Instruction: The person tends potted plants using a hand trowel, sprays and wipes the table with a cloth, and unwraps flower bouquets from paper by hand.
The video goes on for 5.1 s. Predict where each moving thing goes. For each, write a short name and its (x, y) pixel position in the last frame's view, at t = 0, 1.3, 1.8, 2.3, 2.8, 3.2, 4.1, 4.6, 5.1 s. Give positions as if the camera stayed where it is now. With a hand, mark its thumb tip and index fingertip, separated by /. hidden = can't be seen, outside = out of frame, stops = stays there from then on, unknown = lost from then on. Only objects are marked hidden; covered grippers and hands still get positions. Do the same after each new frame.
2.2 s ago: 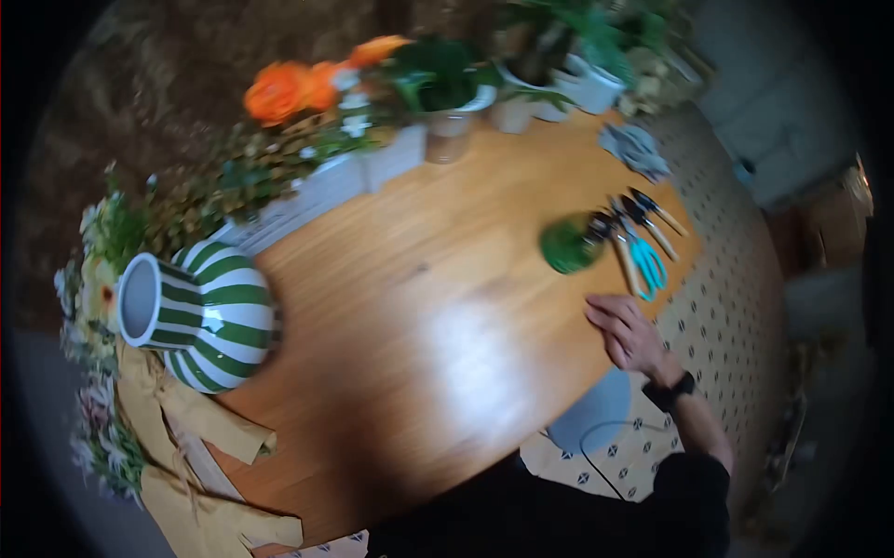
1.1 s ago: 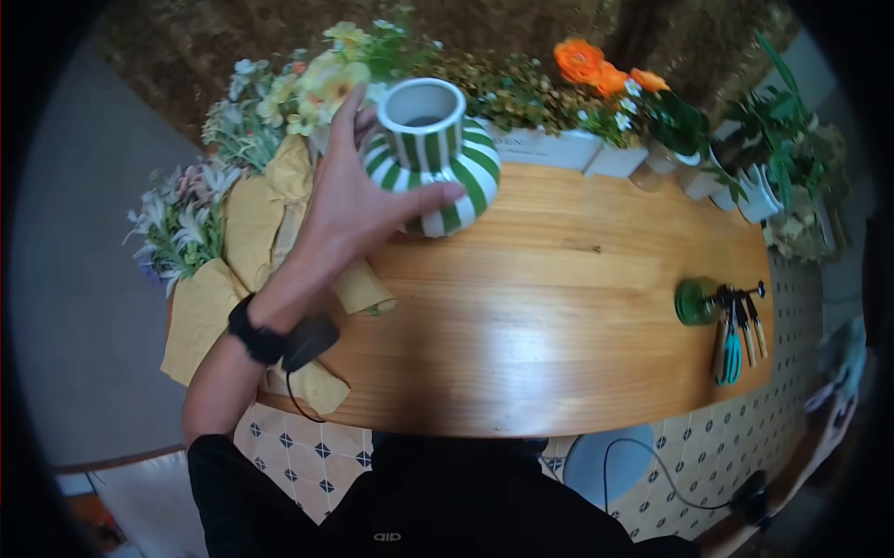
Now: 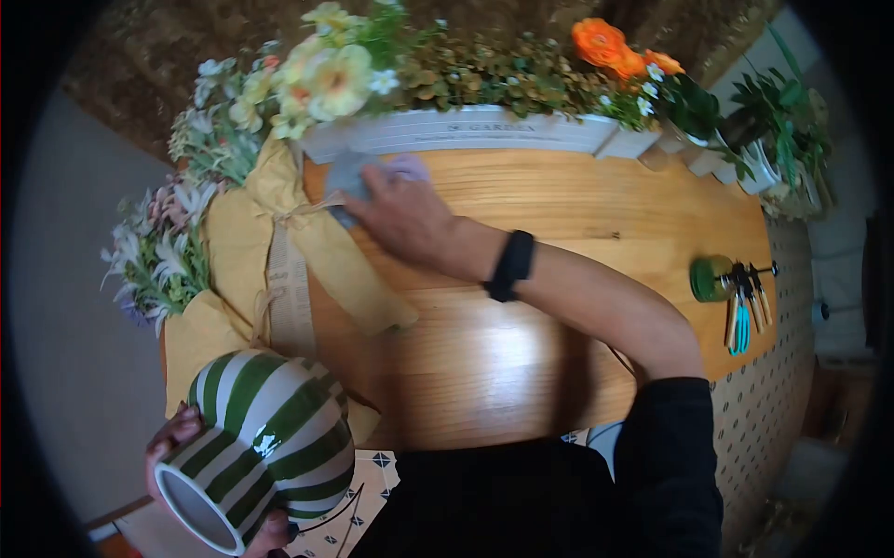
green and white striped vase: (261, 444) (384, 245) (472, 165) (477, 187) (503, 205) (545, 236) (526, 230) (521, 235) (521, 235)
gray-blue cloth: (352, 181) (644, 240) (650, 243) (783, 324) (758, 220) stops
left hand: (267, 523)/(139, 403) (441, 278)/(337, 130) (542, 156)/(476, 81) (542, 174)/(478, 100) (571, 210)/(501, 123) (589, 267)/(504, 148) (552, 289)/(488, 198) (516, 350)/(475, 271) (501, 407)/(516, 385)
right hand: (383, 214)/(361, 191) (645, 285)/(652, 255) (673, 292)/(675, 267) (797, 344)/(797, 327) (784, 319)/(778, 317) (611, 284)/(617, 207) (563, 296)/(596, 203) (682, 319)/(702, 289) (734, 268)/(741, 262)

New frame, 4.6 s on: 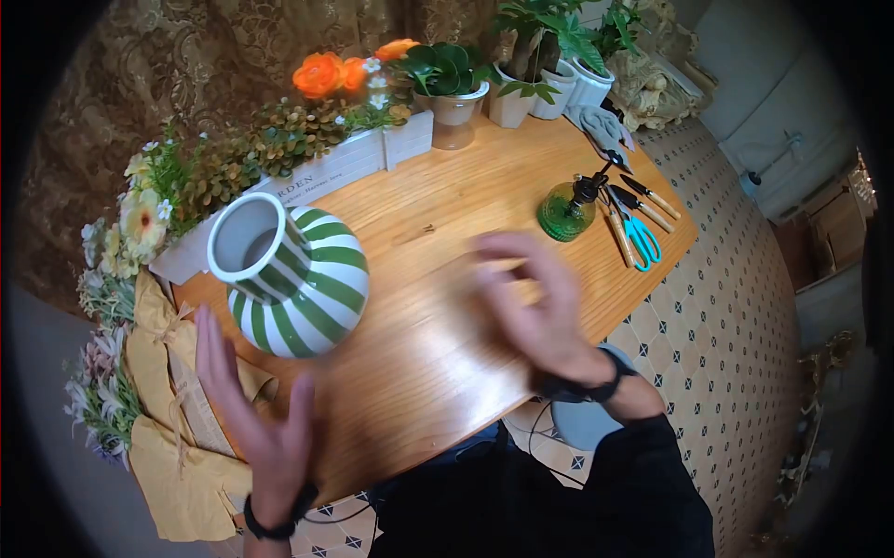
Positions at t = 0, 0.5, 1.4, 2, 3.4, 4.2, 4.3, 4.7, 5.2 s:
green and white striped vase: (291, 276) (291, 276) (291, 276) (291, 276) (285, 217) stops
green spray bottle: (567, 209) (559, 209) (555, 144) stops
bouquet with coral flowers: (109, 293) (109, 293) (109, 293) (109, 293) (109, 293) (113, 300) (114, 301) (132, 282) (142, 281)
yellow wrapping paper sheet: (170, 342) (170, 342) (170, 342) (170, 342) (170, 342) (163, 350) (170, 355) (213, 354) (224, 356)
piece of twine: (168, 324) (168, 324) (168, 324) (168, 324) (168, 324) (168, 324) (168, 324) (168, 324) (173, 350)
left hand: (304, 374)/(218, 321) (356, 434)/(343, 408) (332, 416)/(313, 390) (324, 420)/(312, 403) (289, 282)/(242, 223) (185, 370)/(195, 364) (177, 369)/(190, 363) (155, 337)/(177, 317) (165, 340)/(185, 318)
right hand: (486, 271)/(491, 228) (568, 186)/(582, 176) (568, 150)/(570, 146) (577, 325)/(579, 322) (305, 291)/(301, 164) (200, 382)/(171, 340) (202, 379)/(169, 332) (195, 390)/(176, 349) (186, 367)/(189, 356)

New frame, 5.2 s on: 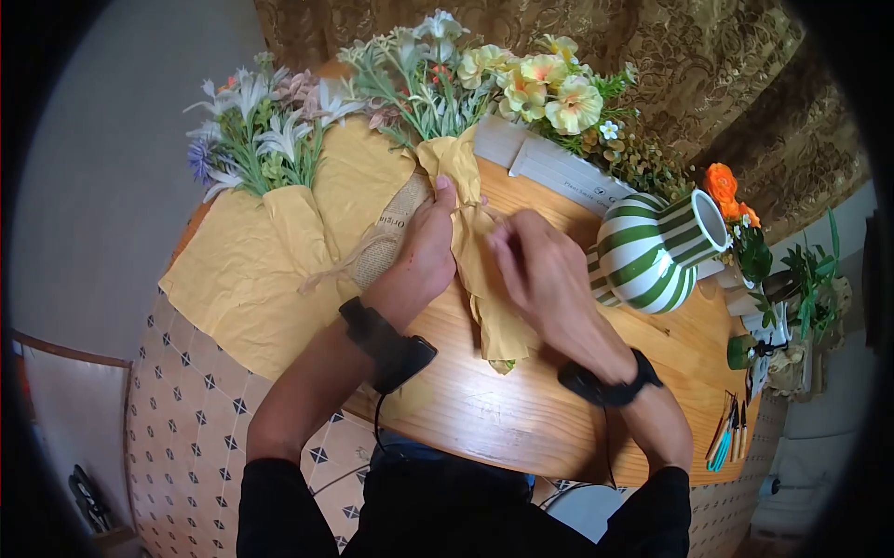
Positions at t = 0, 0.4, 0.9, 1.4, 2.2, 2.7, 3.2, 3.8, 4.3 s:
bouquet with coral flowers: (433, 105) (431, 102) (434, 103) (434, 105) (427, 102) (418, 100) (419, 90) (441, 60) (345, 122)
yellow wrapping paper sheet: (478, 254) (480, 250) (498, 275) (503, 283) (502, 304) (483, 255) (459, 251) (500, 240) (515, 282)
piece of twine: (475, 206) (474, 205) hidden hidden hidden (557, 424) (635, 361) (650, 364) (650, 364)
left hand: (439, 178)/(473, 186) (436, 178)/(475, 185) (445, 183)/(474, 183) (454, 187)/(477, 190) (452, 193)/(477, 196) (484, 178)/(490, 193) (478, 181)/(472, 193) (564, 319)/(514, 230) (545, 239)/(527, 220)
right hand: (496, 241)/(510, 239) (507, 206)/(509, 199) (466, 214)/(464, 207) (466, 223)/(452, 195) (464, 240)/(460, 223) (609, 429)/(606, 422) (626, 407)/(638, 389) (490, 283)/(591, 140) (505, 367)/(629, 225)

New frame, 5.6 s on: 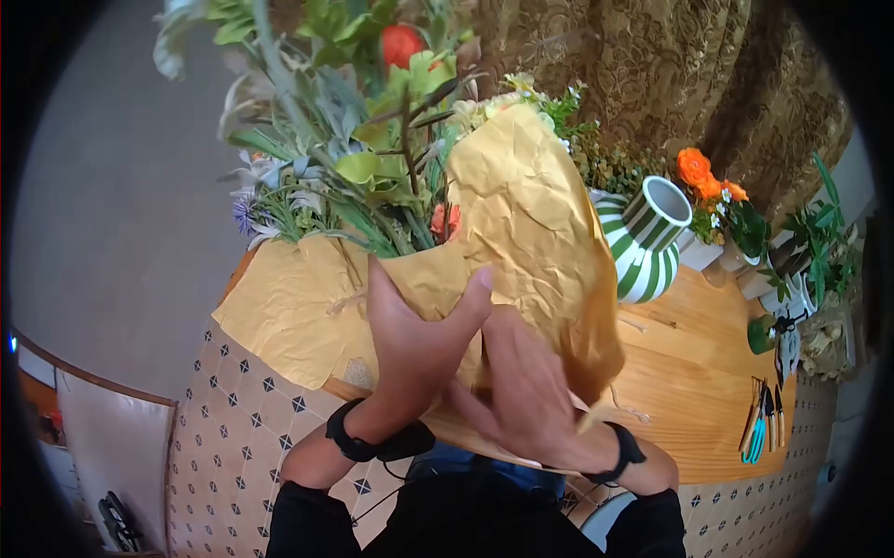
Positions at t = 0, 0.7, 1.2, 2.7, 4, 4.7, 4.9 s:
bouquet with coral flowers: (370, 160) (535, 114) (614, 144) (430, 76) (426, 205) stops
yellow wrapping paper sheet: (517, 258) (534, 343) (523, 367) (425, 398) (434, 393) (538, 448) (496, 475)
left hand: (488, 280)/(433, 229) (511, 366)/(390, 188) (550, 285)/(491, 208) (298, 509)/(281, 489) (207, 322)/(197, 294) (370, 344)/(373, 318) (357, 415)/(348, 401)
right hand: (459, 378)/(483, 296) (512, 210)/(500, 150) (557, 273)/(541, 186) (377, 56)/(395, 48) (470, 380)/(349, 334) (694, 434)/(707, 405) (670, 452)/(679, 435)

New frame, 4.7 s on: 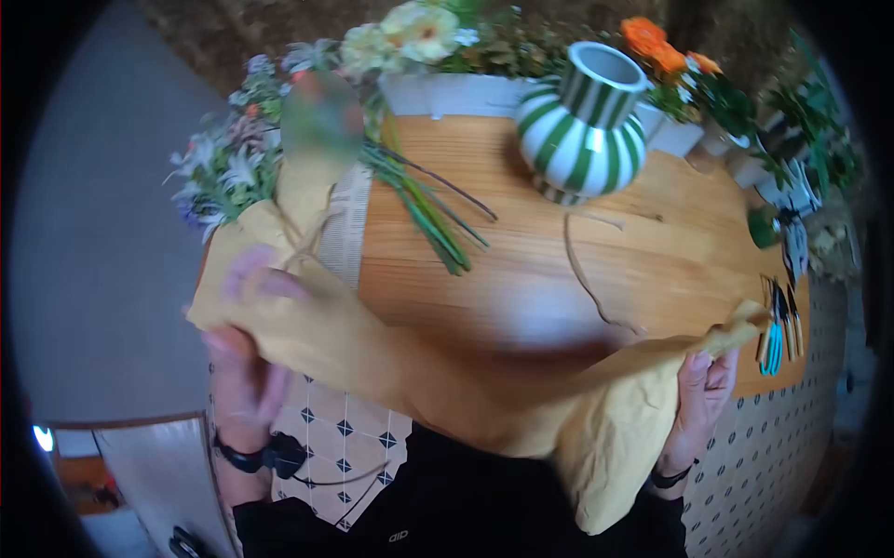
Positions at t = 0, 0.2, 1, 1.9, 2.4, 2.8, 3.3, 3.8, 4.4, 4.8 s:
yellow wrapping paper sheet: (468, 398) (417, 429) (213, 298) (159, 270) (174, 277) (158, 318) (225, 362) (140, 283) (132, 292) (213, 258)
piece of twine: (576, 268) (576, 268) (576, 268) (576, 268) (648, 248) (721, 301) stops
wrapped white and purple bouquet: (265, 226) (265, 226) (265, 226) (265, 226) (265, 226) (265, 226) (265, 226) (265, 226) (237, 150) (239, 73)
piece of twine: (304, 248) (304, 248) (304, 248) (304, 248) (304, 248) (304, 248) (304, 248) (304, 248) (283, 184) (265, 114)
left hand: (256, 305)/(269, 276) (296, 380)/(283, 367) (131, 425)/(151, 413) (183, 390)/(147, 377) (172, 372)/(138, 359) (169, 372)/(142, 359) (141, 373)/(156, 367) (161, 389)/(165, 376) (153, 363)/(161, 358) (210, 319)/(217, 308)
right hand: (696, 357)/(711, 315) (667, 382)/(676, 358) (305, 171)/(318, 141) (317, 305)/(317, 286) (695, 287)/(701, 292) (634, 334)/(641, 309) (233, 322)/(246, 312) (234, 194)/(257, 177) (268, 188)/(269, 149) (250, 128)/(257, 108)

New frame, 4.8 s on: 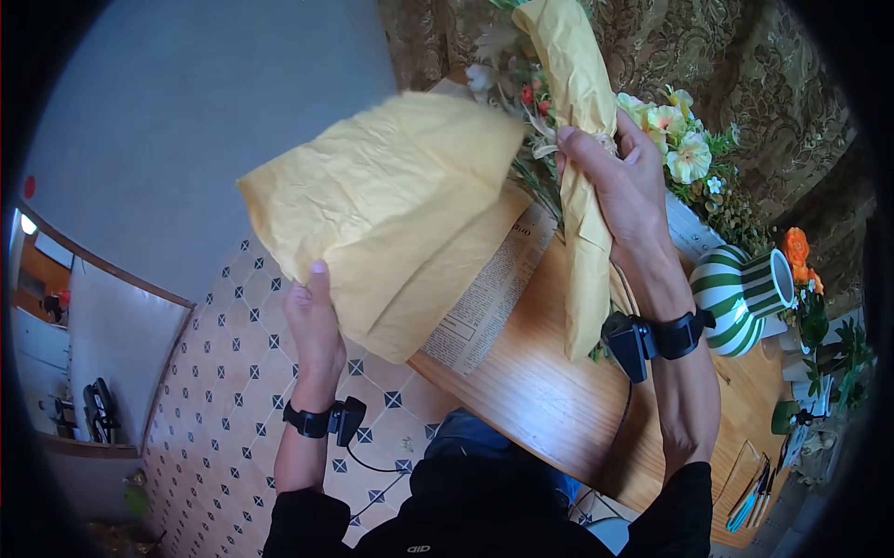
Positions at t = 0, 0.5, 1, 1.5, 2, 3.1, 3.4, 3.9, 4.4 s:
yellow wrapping paper sheet: (377, 209) (399, 231) (377, 242) (357, 262) stops
wrapped white and purple bouquet: (573, 70) (565, 97) (450, 161) (436, 218) (436, 216) (439, 218) (437, 215) (439, 211) (442, 208)
piece of twine: (594, 142) (596, 193) (491, 242) (467, 259) (471, 257) (482, 243) (483, 244) (474, 253) (486, 220)
left hand: (320, 265)/(329, 254) (391, 278)/(383, 212) (436, 285)/(436, 234) (425, 268)/(416, 218) (440, 264)/(455, 217) stops
right hand: (565, 138)/(564, 117) (552, 180)/(559, 121) (480, 240)/(492, 171) (515, 253)/(512, 232) (500, 260)/(504, 244) (544, 235)/(544, 221) (510, 230)/(508, 224) (490, 254)/(490, 247) (480, 287)/(471, 261)

